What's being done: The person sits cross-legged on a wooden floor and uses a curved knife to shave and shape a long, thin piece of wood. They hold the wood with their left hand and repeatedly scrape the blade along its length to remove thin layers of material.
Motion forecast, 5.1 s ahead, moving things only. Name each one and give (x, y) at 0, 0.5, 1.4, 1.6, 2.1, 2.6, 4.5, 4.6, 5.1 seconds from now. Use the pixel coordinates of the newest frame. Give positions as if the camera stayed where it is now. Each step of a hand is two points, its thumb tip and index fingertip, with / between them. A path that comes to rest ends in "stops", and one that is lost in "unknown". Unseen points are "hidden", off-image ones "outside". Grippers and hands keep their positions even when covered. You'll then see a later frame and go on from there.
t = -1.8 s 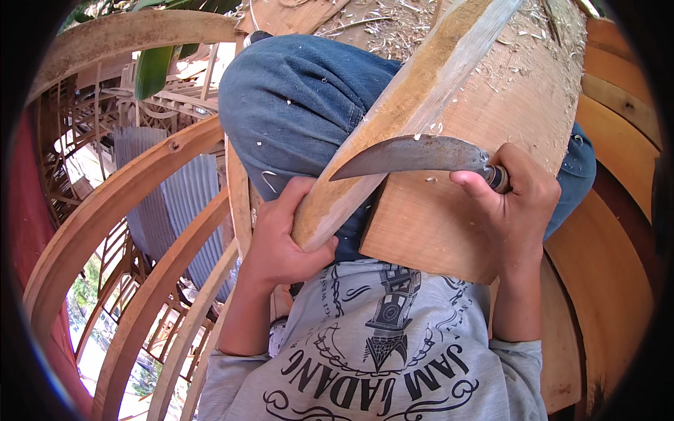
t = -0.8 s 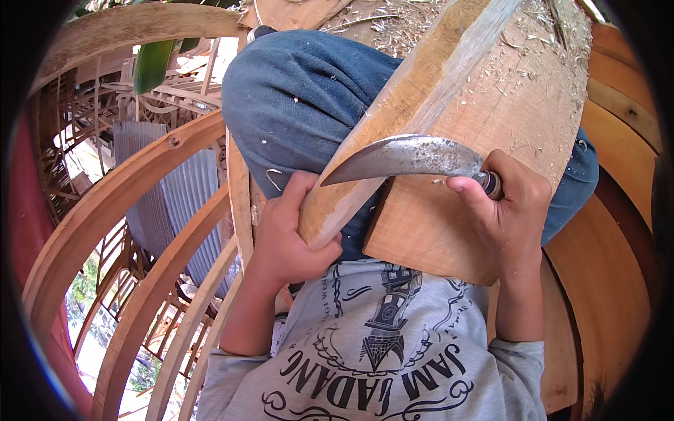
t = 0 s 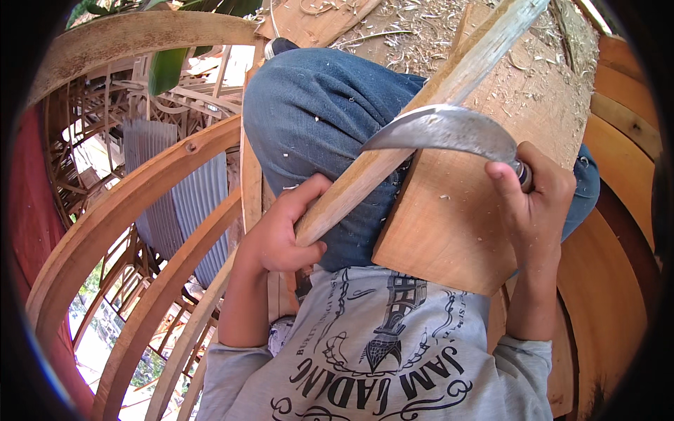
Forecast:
curved knife with dark handle: (463, 131) (511, 50) (563, 23) (565, 18) (526, 72) hidden hidden (589, 113) hidden
long thin strip of wood: (400, 137) (416, 100) (438, 75) (435, 71) (455, 76) (468, 66) (518, 83) (503, 85) (509, 67)
left hand: (313, 251)/(330, 206) (316, 247)/(331, 204) (329, 236)/(334, 195) (330, 232)/(331, 194) (327, 233)/(329, 199) (336, 234)/(337, 196) (351, 234)/(340, 197) stops
right hand: (480, 161)/(518, 172) (531, 74)/(563, 122) (565, 56)/(584, 104) (583, 37)/(592, 91) (551, 99)/(575, 129) unknown

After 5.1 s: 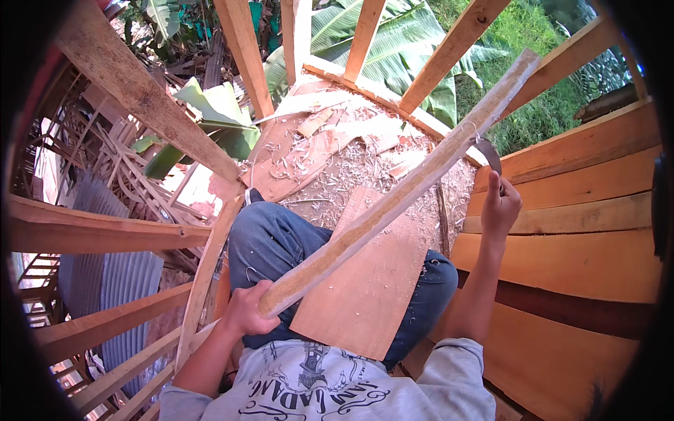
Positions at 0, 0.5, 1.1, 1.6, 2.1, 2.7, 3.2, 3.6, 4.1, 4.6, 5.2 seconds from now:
curved knife with dark handle: (493, 161) (432, 193) (474, 146) (420, 194) (472, 153) (508, 147) (450, 211) (439, 237) (463, 248) (352, 291) (369, 289)
long thin strip of wood: (377, 218) (377, 219) (372, 215) (370, 218) (379, 218) (386, 227) (387, 225) (377, 251) (403, 271) (377, 255) (385, 265)
left hand: (276, 316)/(272, 288) (276, 316)/(270, 289) (281, 313)/(275, 284) (281, 314)/(275, 285) (280, 314)/(275, 286) (276, 315)/(273, 289) (287, 312)/(273, 288) (292, 323)/(273, 304) (332, 332)/(328, 324) (337, 318)/(339, 309) (334, 329)/(340, 318)
right hand: (494, 168)/(497, 196) (436, 204)/(453, 218) (471, 159)/(478, 179) (428, 198)/(450, 197) (456, 174)/(468, 190) (488, 158)/(484, 174) (435, 223)/(442, 222) (403, 244)/(389, 248) (439, 258)/(416, 251) (359, 303)/(381, 307) (366, 299)/(403, 297)

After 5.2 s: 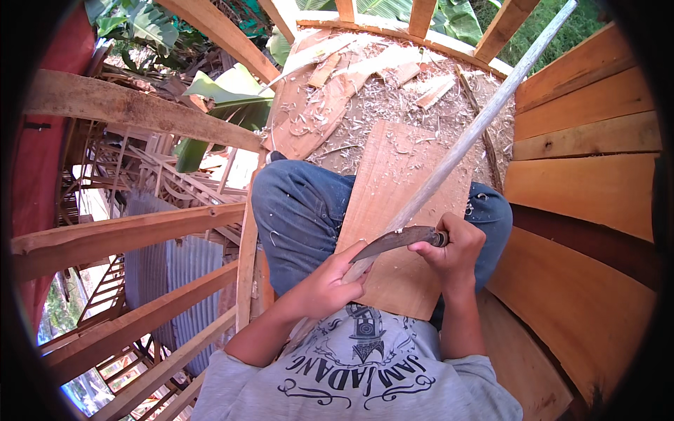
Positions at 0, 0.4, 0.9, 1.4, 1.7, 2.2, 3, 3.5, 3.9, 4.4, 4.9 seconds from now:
curved knife with dark handle: (402, 237) (474, 185) (453, 184) (475, 177) (452, 205) (463, 195) (370, 222) (482, 156) (358, 218) (399, 181) (368, 187)
long thin strip of wood: (415, 205) (417, 219) (407, 205) (441, 227) (437, 207) (428, 197) (375, 186) (376, 191) (362, 190) (351, 191) (344, 187)
left hand: (361, 289)/(369, 275) (357, 300)/(363, 283) (347, 296)/(352, 276) (360, 317)/(362, 295) (353, 315)/(354, 292) (344, 307)/(346, 284) (314, 256)/(304, 237) (317, 256)/(306, 235) (313, 249)/(302, 230) (318, 242)/(307, 224) (313, 240)/(303, 223)
right hand: (397, 249)/(445, 242) (465, 197)/(487, 214) (443, 196)/(462, 216) (471, 207)/(441, 246) (459, 208)/(431, 242) (441, 224)/(449, 225) (381, 246)/(394, 246) (477, 187)/(482, 202) (372, 238)/(385, 238) (408, 203)/(422, 211) (380, 212)/(394, 215)

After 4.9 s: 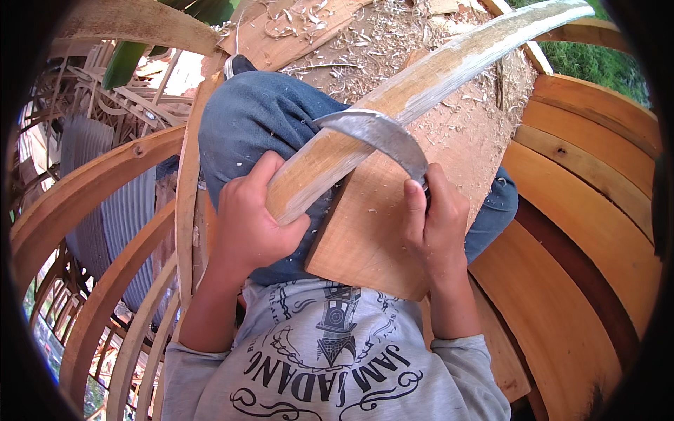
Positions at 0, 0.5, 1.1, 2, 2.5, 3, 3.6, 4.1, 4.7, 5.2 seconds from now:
curved knife with dark handle: (392, 140) (471, 122) (532, 123) (402, 140) (541, 133) (400, 142) (443, 111) (419, 102) (435, 100) (473, 79)
long thin strip of wood: (358, 132) (358, 128) (351, 122) (345, 129) (349, 129) (348, 130) (346, 130) (340, 127) (360, 120) (377, 112)
right hand: (406, 181)/(422, 189) (474, 164)/(474, 178) (514, 154)/(503, 175) (425, 175)/(440, 178) (527, 158)/(513, 169) (435, 169)/(446, 177) (451, 151)/(461, 160) (431, 145)/(444, 154) (452, 138)/(461, 148) (486, 118)/(493, 130)

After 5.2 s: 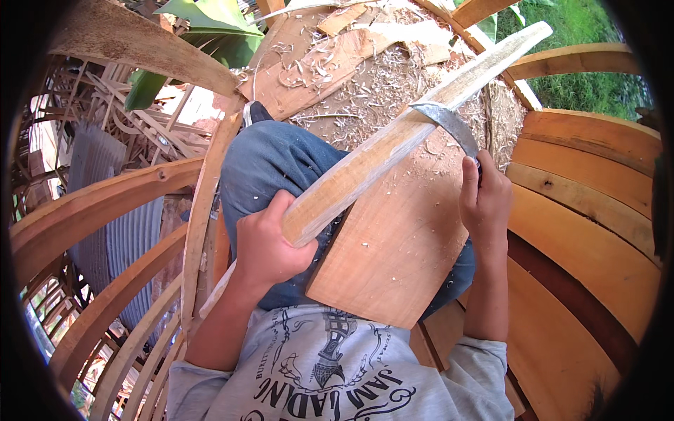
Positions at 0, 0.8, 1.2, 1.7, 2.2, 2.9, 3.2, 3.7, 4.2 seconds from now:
curved knife with dark handle: (455, 126) (410, 172) (454, 127) (440, 140) (388, 196) (454, 123) (452, 123) (460, 119) (463, 117)
right hand: (466, 161)/(473, 171) (444, 174)/(451, 181) (455, 163)/(458, 174) (439, 170)/(444, 179) (412, 202)/(426, 204) (446, 159)/(453, 167) (445, 160)/(450, 166) (445, 158)/(447, 169) (451, 152)/(455, 165)

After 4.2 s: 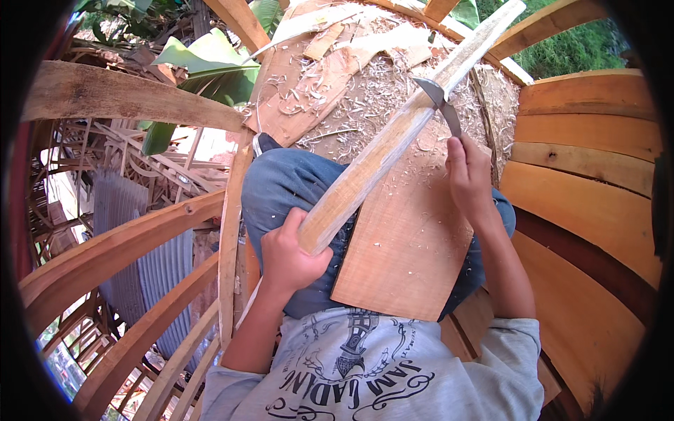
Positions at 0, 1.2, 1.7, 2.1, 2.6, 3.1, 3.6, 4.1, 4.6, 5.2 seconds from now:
curved knife with dark handle: (448, 112) (457, 113) (452, 106) (447, 98) (447, 101) (441, 103) (433, 110) (435, 110) (445, 106) (436, 109)
long thin strip of wood: (371, 164) (370, 170) (365, 171) (357, 168) (351, 167) (346, 145) (343, 124) stops
left hand: (325, 242)/(310, 223) (325, 244)/(311, 226) (316, 244)/(308, 228) (315, 245)/(305, 229) (309, 248)/(304, 231) (301, 250)/(294, 232) stops
right hand: (442, 148)/(450, 159) (448, 146)/(451, 153) (442, 141)/(446, 149) (431, 148)/(444, 154) (437, 148)/(444, 154) (453, 140)/(451, 145) (447, 151)/(446, 141) (447, 151)/(451, 139) (462, 151)/(448, 159) (446, 152)/(449, 145)

